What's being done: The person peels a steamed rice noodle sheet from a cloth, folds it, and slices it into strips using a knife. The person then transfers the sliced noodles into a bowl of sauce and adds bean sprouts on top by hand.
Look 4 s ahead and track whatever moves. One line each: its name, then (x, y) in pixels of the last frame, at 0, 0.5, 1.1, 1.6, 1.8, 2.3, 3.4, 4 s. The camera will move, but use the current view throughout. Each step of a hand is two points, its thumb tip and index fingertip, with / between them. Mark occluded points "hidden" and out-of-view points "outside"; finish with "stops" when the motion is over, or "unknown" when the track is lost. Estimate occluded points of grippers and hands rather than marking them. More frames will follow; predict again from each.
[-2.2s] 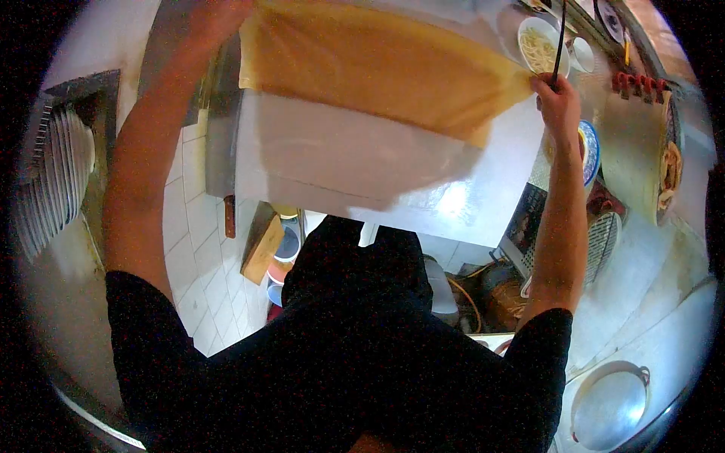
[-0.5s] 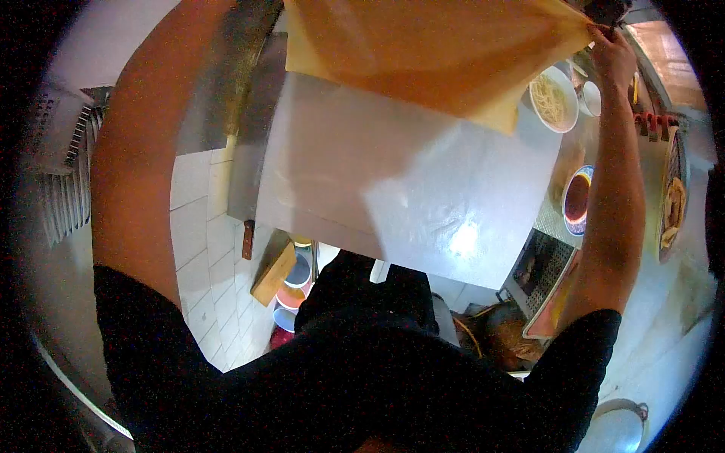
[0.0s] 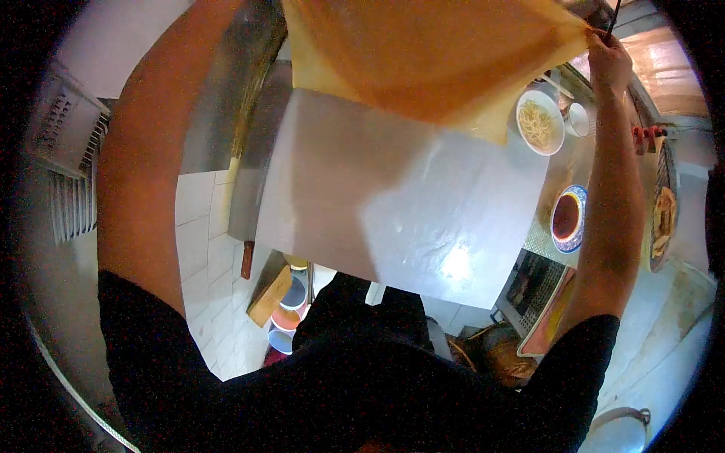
yellow steaming cloth: hidden (431, 32) (602, 279) (634, 349) (619, 320) (592, 310) stops
black chopstick: hidden (637, 31) (704, 252) hidden (662, 336) hidden (553, 195) (553, 195)
long two-handled knife: (256, 159) (256, 159) (256, 159) (256, 159) (256, 159) (256, 159) (283, 220) (404, 166)

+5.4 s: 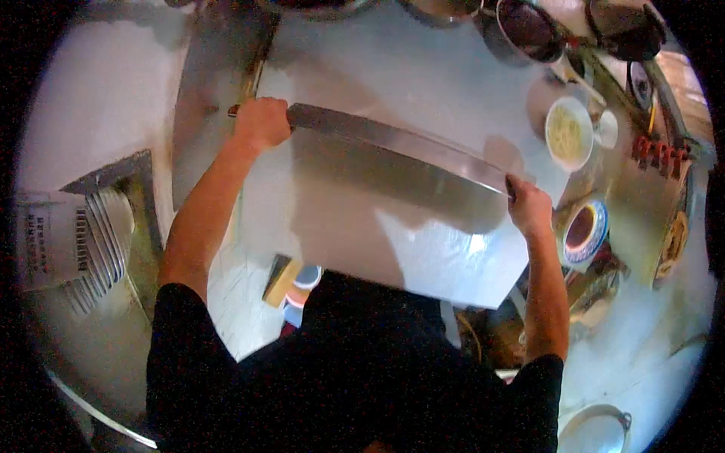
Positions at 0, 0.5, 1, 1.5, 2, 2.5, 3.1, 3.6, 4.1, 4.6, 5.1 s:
long two-handled knife: (402, 144) (397, 170) (401, 178) (406, 145) (387, 208) (384, 193) (380, 202) (373, 236) (374, 229) (367, 251) (369, 248)
white rice noodle sheet: (402, 181) (401, 188) (401, 190) (402, 186) (400, 165) (396, 150) (398, 146) (395, 151) (395, 147) stops
left hand: (281, 128)/(276, 124) (281, 150)/(276, 147) (281, 152)/(275, 149) (281, 141)/(278, 138) (275, 186)/(272, 181) (272, 170)/(267, 165) (269, 181)/(266, 177) (267, 213)/(264, 209) (269, 201)/(265, 196) (265, 224)/(263, 221) (269, 224)/(266, 220)
right hand: (512, 189)/(510, 180) (504, 209)/(502, 198) (508, 219)/(509, 213) (513, 189)/(509, 176) (491, 243)/(491, 236) (494, 237)/(492, 228) (490, 235)/(488, 227) (476, 271)/(473, 262) (479, 255)/(478, 248) (468, 283)/(468, 279) (471, 275)/(468, 266)

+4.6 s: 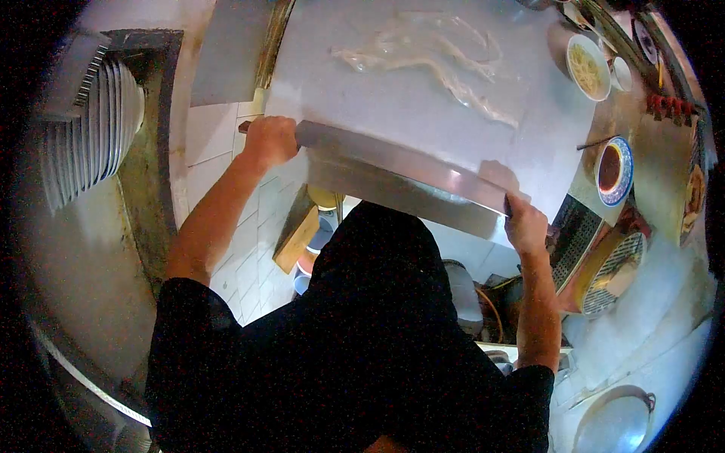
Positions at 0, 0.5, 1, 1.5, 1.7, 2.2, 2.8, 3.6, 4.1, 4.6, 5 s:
black chopstick: (597, 143) (597, 143) (597, 143) (597, 143) (597, 143) (597, 143) (597, 143) (591, 143) (565, 124) (522, 141) (433, 109)
long two-handled knife: (403, 162) (405, 162) (399, 180) (402, 170) (409, 151) (396, 206) (437, 51) (392, 183) (334, 142) (282, 117) (280, 111)
white rice noodle sheet: (425, 74) (428, 71) (426, 80) (424, 78) (427, 84) (425, 88) (439, 32) (442, 27) stops
left hand: (287, 138)/(285, 136) (291, 140)/(288, 137) (287, 155)/(284, 151) (291, 138)/(287, 136) (291, 125)/(287, 123) (292, 180)/(288, 180) (319, 30)/(317, 30) (265, 266)/(257, 267) (293, 275)/(288, 276) (289, 252)/(286, 253) (289, 239)/(284, 245)
right hand: (511, 208)/(511, 203) (512, 202)/(508, 192) (503, 222)/(502, 217) (506, 205)/(507, 202) (517, 196)/(517, 192) (496, 243)/(495, 226) (546, 92)/(544, 84) (585, 140)/(586, 150) (566, 160)/(571, 165) (505, 169)/(505, 170) (422, 131)/(421, 134)

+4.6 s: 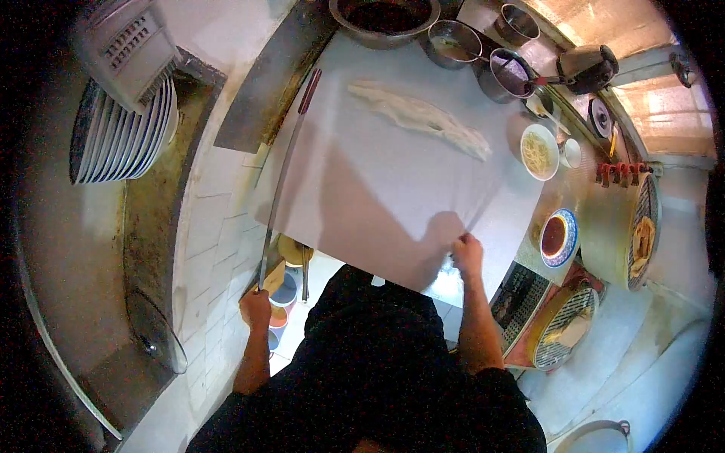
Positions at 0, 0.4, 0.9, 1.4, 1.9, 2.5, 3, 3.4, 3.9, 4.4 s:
black chopstick: (475, 217) (403, 187) (412, 138) (457, 133) (573, 230) (579, 276) (572, 278) (557, 267) (549, 263) (542, 288)
long two-handled knife: (282, 176) (282, 170) (284, 172) (291, 163) (290, 170) (295, 166) stops
white rice noodle sheet: (421, 116) (421, 116) (424, 111) (459, 98) (570, 172) (574, 238) (565, 244) (555, 238) (553, 237) (549, 237)
left hand: (264, 294)/(260, 295) (265, 282)/(259, 287) (275, 267)/(267, 267) (280, 265)/(273, 259) (278, 272)/(270, 269) (284, 295)/(278, 298) (319, 296)/(315, 300) (453, 264)/(446, 258) (554, 252)/(546, 251) (553, 238)/(546, 236)
right hand: (458, 240)/(457, 241) (392, 206)/(391, 208) (405, 141)/(403, 148) (445, 140)/(443, 147) (565, 233)/(560, 233) (573, 279)/(569, 279) (565, 282)/(560, 284) (550, 271)/(546, 273) (543, 263)/(541, 262) (527, 304)/(525, 300)

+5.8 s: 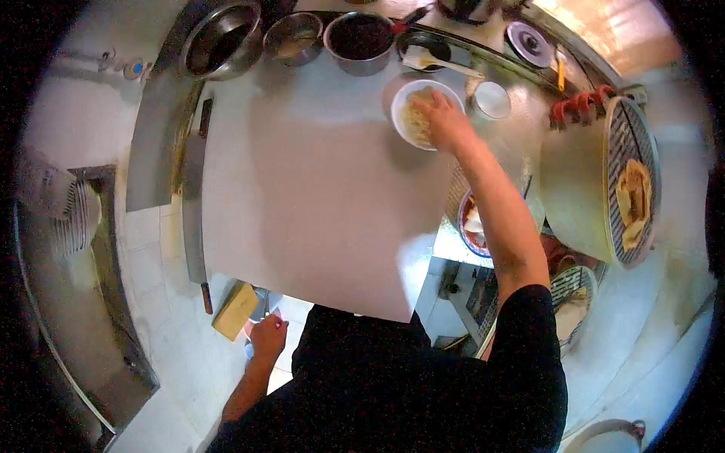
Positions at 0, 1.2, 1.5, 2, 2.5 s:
handful of bean sprouts: (419, 117) (429, 113) (437, 109) (500, 124) (510, 230)
left hand: (286, 324)/(279, 323) (272, 354)/(268, 353) (271, 352)/(266, 350) (275, 341)/(266, 341) (268, 328)/(261, 327)
right hand: (433, 126)/(420, 101) (438, 113)/(428, 100) (446, 107)/(434, 92) (497, 130)/(506, 109) (513, 233)/(522, 221)

